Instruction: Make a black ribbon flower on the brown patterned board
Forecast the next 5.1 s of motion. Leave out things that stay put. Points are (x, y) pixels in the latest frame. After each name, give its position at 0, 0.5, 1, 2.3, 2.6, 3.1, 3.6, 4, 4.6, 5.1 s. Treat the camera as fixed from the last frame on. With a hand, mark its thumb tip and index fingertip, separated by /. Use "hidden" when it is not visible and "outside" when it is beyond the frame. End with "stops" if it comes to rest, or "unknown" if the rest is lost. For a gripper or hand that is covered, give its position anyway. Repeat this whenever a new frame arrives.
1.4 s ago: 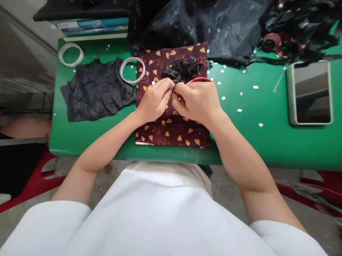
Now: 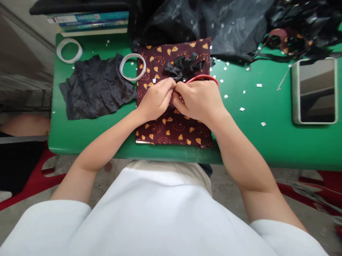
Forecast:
right hand: (175, 93)/(176, 96) (177, 88)/(177, 94) (177, 89)/(177, 93) (178, 88)/(178, 93) (179, 87)/(178, 92) (179, 85)/(178, 90) (178, 85)/(178, 92) (177, 85)/(177, 92) (179, 85)/(178, 91) (180, 83)/(181, 91)

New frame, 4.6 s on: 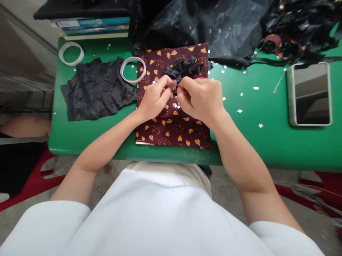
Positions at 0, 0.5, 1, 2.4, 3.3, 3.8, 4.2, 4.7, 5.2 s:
left hand: (174, 85)/(173, 93) (172, 94)/(173, 100) (173, 94)/(173, 102) (177, 85)/(179, 84) (176, 87)/(175, 74) (176, 83)/(175, 81) (174, 81)/(176, 83) (174, 82)/(181, 81) (173, 76)/(187, 80)
right hand: (178, 87)/(177, 93) (179, 85)/(180, 93) (178, 85)/(179, 93) (181, 79)/(183, 90) (181, 81)/(180, 91) (176, 82)/(178, 91) (179, 85)/(179, 92) (176, 88)/(180, 91) (176, 72)/(184, 81)

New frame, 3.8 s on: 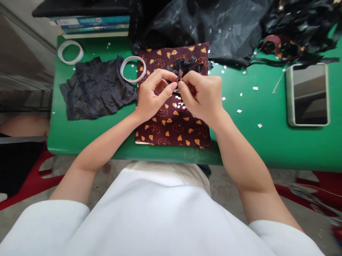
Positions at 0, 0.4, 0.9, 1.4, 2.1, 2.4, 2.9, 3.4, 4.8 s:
white tape roll: (133, 70) (133, 70) (133, 70) (133, 70) (133, 70) (133, 70) (133, 70) (133, 70) (134, 57)
red and yellow scissors: (179, 95) (179, 95) (179, 95) (179, 95) (179, 95) (179, 95) (179, 95) (189, 76) (181, 82)
small black ribbon piece: (178, 80) (178, 83) (178, 84) (176, 84) hidden hidden hidden hidden (165, 96)
left hand: (176, 83)/(175, 81) (174, 80)/(176, 83) (174, 81)/(181, 81) (173, 75)/(187, 79) (169, 89)/(166, 87) (170, 93)/(171, 94) (167, 86)/(166, 91) (159, 76)/(160, 81) (131, 63)/(133, 62)
right hand: (177, 82)/(178, 91) (179, 84)/(179, 92) (176, 88)/(180, 91) (176, 72)/(184, 80) (173, 76)/(179, 84) (173, 92)/(173, 94) (176, 90)/(166, 89) (181, 86)/(170, 76) (186, 86)/(189, 80)

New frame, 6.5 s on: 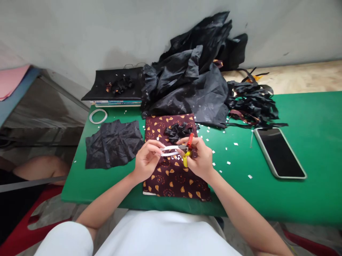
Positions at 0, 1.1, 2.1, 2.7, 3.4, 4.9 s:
white tape roll: (169, 151) (171, 159) (171, 158) (156, 140) stops
red and yellow scissors: (186, 148) (184, 144) (184, 142) (187, 141) (175, 149) (176, 148)
left hand: (161, 152)/(162, 154) (162, 157)/(156, 154) (163, 152)/(159, 148) (153, 146)/(148, 142) (157, 148)/(156, 145) (155, 144)/(149, 134)
right hand: (179, 149)/(184, 145) (172, 151)/(188, 148) (172, 149)/(186, 147) (175, 145)/(188, 143) (169, 154)/(176, 147) (172, 150)/(178, 148)

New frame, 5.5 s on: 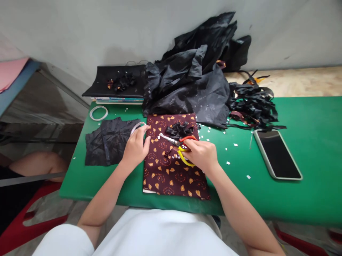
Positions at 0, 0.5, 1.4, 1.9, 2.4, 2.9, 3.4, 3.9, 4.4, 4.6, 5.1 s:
white tape roll: (139, 130) (150, 136) stops
left hand: (148, 138)/(151, 127) (155, 141)/(154, 136) (156, 141)/(149, 137) (162, 146)/(158, 141) (164, 147)/(159, 143) (165, 150)/(162, 146) (167, 153)/(163, 146) (170, 157)/(165, 148) (170, 159)/(166, 147) (173, 163)/(167, 148) (170, 157)/(164, 147)
right hand: (181, 145)/(185, 147) (176, 147)/(183, 147) (186, 145)/(186, 142) (186, 151)/(188, 146) (168, 157)/(167, 152) (170, 154)/(168, 153) (174, 152)/(173, 152) (173, 151)/(169, 152) (172, 153)/(172, 157) (174, 154)/(173, 160) (171, 158)/(171, 158)

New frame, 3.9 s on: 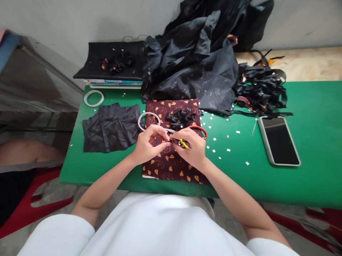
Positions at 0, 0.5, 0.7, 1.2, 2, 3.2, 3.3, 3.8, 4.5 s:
left hand: (171, 143)/(165, 134) (171, 145)/(166, 133) (174, 150)/(168, 134) (170, 144)/(165, 132) (172, 144)/(163, 132) (171, 144)/(165, 134) stops
right hand: (174, 138)/(170, 138) (173, 139)/(172, 143) (175, 140)/(174, 146) (172, 144)/(171, 144) (174, 141)/(174, 143) (174, 141)/(171, 143) (174, 140)/(171, 144) (172, 140)/(169, 139) (172, 141)/(170, 143)

